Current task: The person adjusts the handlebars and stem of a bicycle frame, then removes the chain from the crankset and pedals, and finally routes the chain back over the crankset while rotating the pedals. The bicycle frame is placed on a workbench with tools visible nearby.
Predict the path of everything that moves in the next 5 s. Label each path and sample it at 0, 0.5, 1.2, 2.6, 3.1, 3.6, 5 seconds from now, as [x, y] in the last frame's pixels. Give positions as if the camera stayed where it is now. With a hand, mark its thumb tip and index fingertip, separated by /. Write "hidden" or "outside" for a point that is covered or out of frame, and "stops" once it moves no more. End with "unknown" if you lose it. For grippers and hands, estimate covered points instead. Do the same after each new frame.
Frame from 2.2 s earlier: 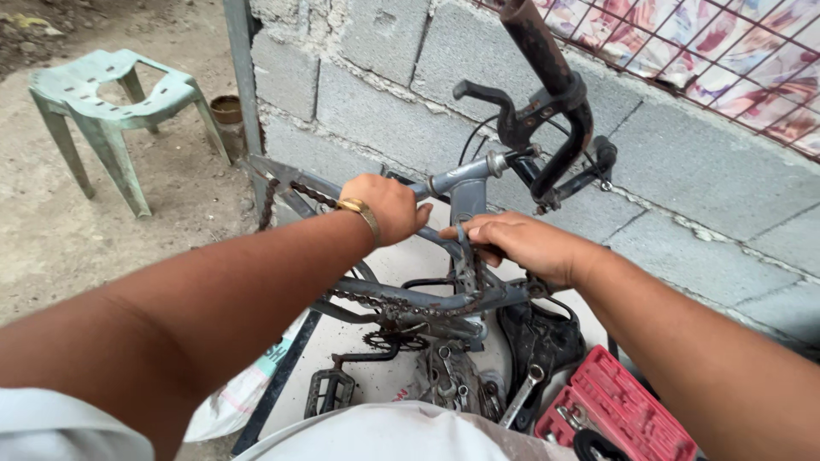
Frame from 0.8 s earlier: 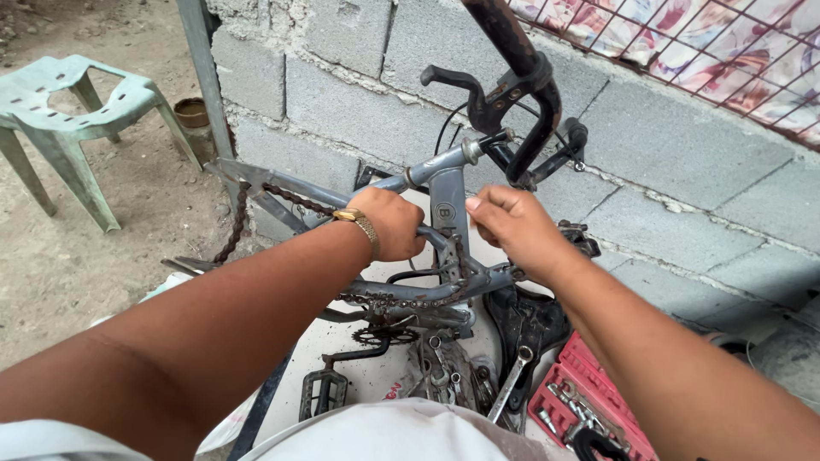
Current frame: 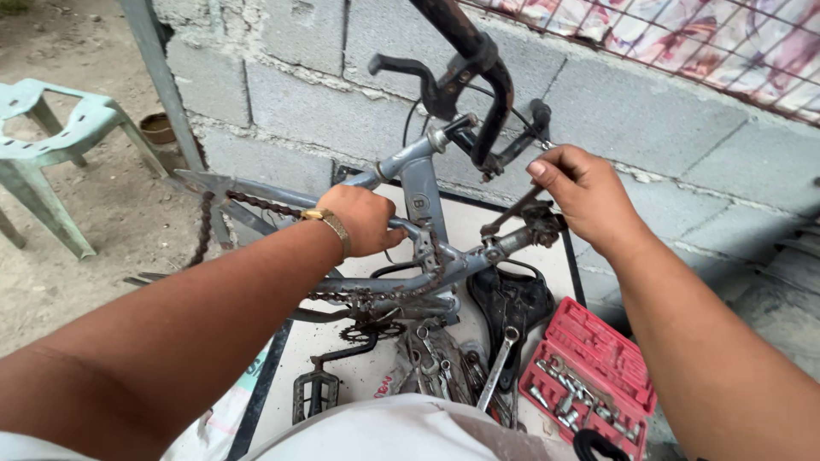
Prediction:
rusty brown wrench: [518, 207] [516, 199] [490, 176] [448, 219] [446, 223] [448, 224] [456, 230]
left hand: [404, 237]/[376, 229] [501, 222]/[501, 192] [495, 159]/[493, 153] [432, 213]/[430, 212] [431, 214]/[427, 214] [438, 228]/[437, 218] [426, 246]/[452, 222]
right hand: [533, 168]/[534, 169] [524, 186]/[529, 171] [522, 203]/[521, 189] stops

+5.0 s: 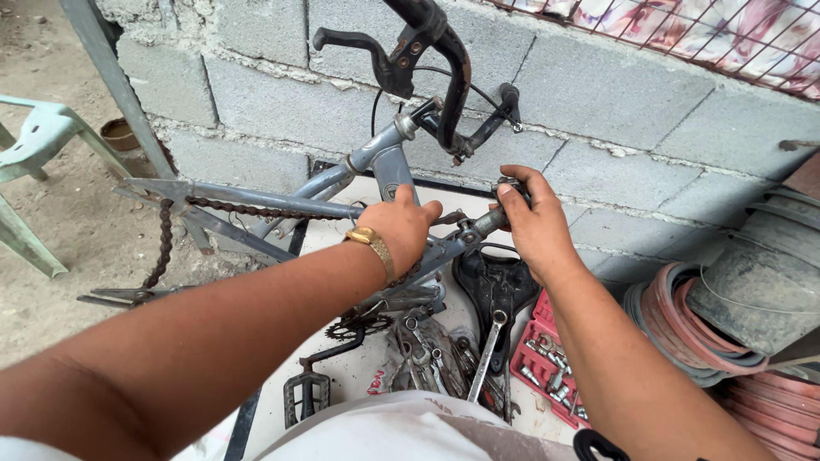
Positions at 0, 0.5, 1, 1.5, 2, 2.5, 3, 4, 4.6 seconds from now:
rusty brown wrench: [436, 220] [439, 212] [450, 209] [453, 208] [439, 205] [459, 201] [477, 197] [460, 168] [426, 198]
left hand: [406, 239]/[431, 213] [417, 218]/[437, 207] [433, 205]/[423, 198] [453, 200]/[437, 204] [440, 164]/[453, 179] [511, 95]/[530, 120] [547, 88]/[560, 123] [479, 148]/[472, 138] [417, 194]/[410, 186]
right hand: [502, 188]/[502, 171] [503, 188]/[503, 173] [500, 188]/[499, 173] [501, 187]/[501, 170] [518, 176]/[500, 175] stops

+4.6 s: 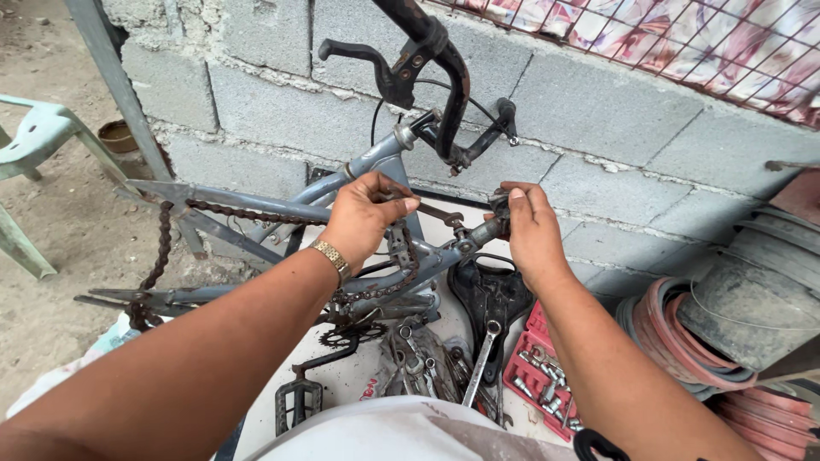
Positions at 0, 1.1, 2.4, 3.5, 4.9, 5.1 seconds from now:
rusty brown wrench: [423, 207] [419, 230] [422, 213] [443, 216] [494, 179] [458, 181]
left hand: [414, 203]/[408, 196] [372, 234]/[394, 227] [392, 204]/[401, 202] [461, 159]/[456, 195] [480, 182]/[489, 173] [459, 176]/[462, 159]

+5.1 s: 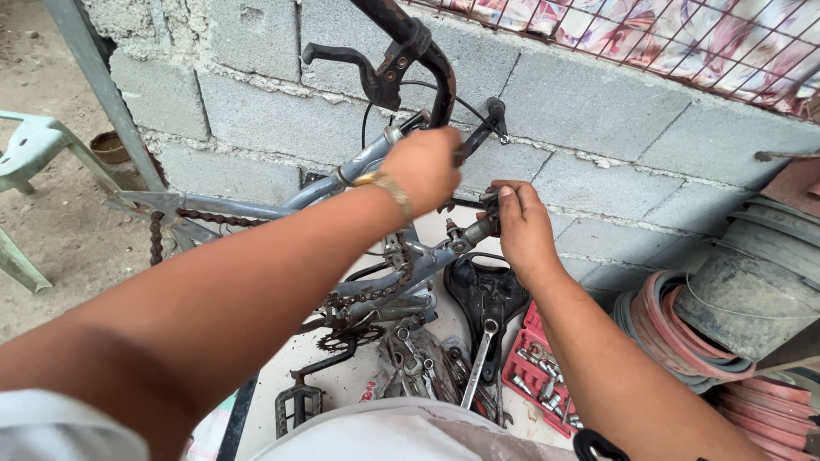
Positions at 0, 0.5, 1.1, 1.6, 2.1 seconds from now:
rusty brown wrench: [451, 179] [408, 210] [414, 223] [420, 224] [436, 213]
left hand: [451, 174]/[454, 157] [399, 215]/[390, 209] [395, 229]/[391, 222] [406, 224]/[402, 218] [429, 206]/[426, 200]

